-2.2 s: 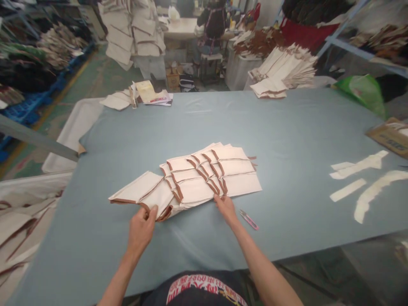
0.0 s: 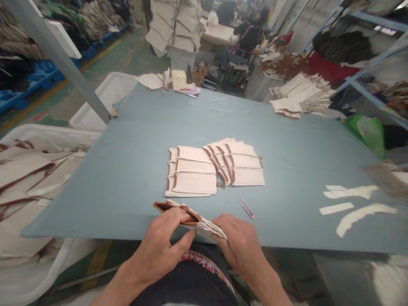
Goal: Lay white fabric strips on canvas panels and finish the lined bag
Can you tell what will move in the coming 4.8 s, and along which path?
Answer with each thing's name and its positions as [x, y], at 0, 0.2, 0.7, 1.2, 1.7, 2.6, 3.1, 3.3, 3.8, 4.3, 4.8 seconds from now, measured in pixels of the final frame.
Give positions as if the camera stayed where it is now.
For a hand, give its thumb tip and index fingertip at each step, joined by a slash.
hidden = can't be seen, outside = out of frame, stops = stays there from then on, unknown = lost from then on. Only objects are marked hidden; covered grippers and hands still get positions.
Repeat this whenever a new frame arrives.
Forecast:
cream canvas bag with brown lining: [193, 221] [191, 219] [190, 223] [203, 249] [201, 265] [186, 230] [181, 222] [188, 238] [198, 254] [194, 254] [186, 241]
left hand: [190, 228]/[195, 226] [194, 226]/[198, 233] [196, 228]/[198, 242] [199, 242]/[202, 262] [200, 262]/[193, 280] [188, 242]/[192, 252] [185, 231]/[184, 244] [183, 240]/[183, 249] [192, 240]/[189, 253] [185, 237]/[181, 258] [177, 214]/[165, 236]
right hand: [212, 232]/[210, 232] [203, 235]/[206, 238] [205, 231]/[210, 235] [207, 249]/[214, 249] [199, 260]/[212, 268] [198, 244]/[201, 251] [189, 239]/[196, 245] [190, 231]/[191, 231] [191, 230]/[189, 237] [193, 223]/[191, 231] [183, 207]/[186, 216]

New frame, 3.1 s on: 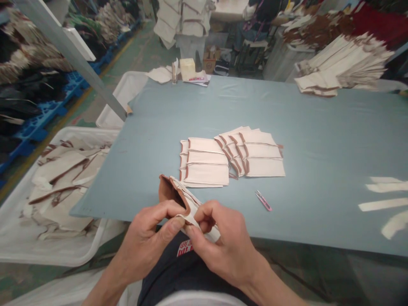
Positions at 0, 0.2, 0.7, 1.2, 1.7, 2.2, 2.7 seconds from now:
cream canvas bag with brown lining: [186, 209] [192, 222] [201, 240] [197, 240] [189, 228] [180, 206] [181, 215]
left hand: [186, 216]/[187, 229] [182, 224]/[186, 233] [190, 225]/[190, 237] [186, 221]/[183, 241] [179, 200]/[169, 221] [176, 203]/[183, 217] [182, 199]/[179, 223]
right hand: [191, 224]/[198, 230] [190, 216]/[191, 216] [190, 216]/[189, 222] [195, 209]/[194, 217] [185, 194]/[189, 203] [184, 209]/[188, 208] [188, 201]/[190, 209]

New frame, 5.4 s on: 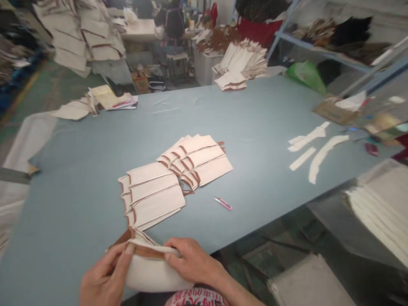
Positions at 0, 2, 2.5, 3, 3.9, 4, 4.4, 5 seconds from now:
short white fabric strip: [296, 139] [296, 139] [296, 139] [296, 139] [296, 134] [296, 133] [305, 135] [314, 139]
right hand: [167, 258]/[158, 256] [292, 177]/[294, 175] [296, 178]/[294, 179] [314, 175]/[312, 177] [326, 141]/[325, 143] [324, 140]/[322, 141] [316, 134]/[317, 128] [326, 130]/[321, 130]

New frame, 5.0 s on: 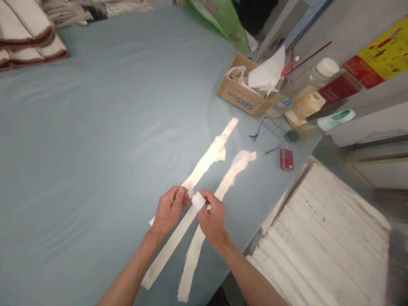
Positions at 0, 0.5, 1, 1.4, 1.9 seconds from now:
short white fabric strip: [197, 200] [212, 172] [270, 125] [309, 167] [230, 264]
left hand: [184, 186]/[185, 195] [189, 184]/[187, 190] [190, 185]/[186, 187] [180, 176]/[179, 179] [166, 296]/[194, 286]
right hand: [201, 199]/[194, 197] [228, 167]/[223, 171] [280, 121]/[271, 128] [329, 164]/[321, 179] [223, 301]/outside

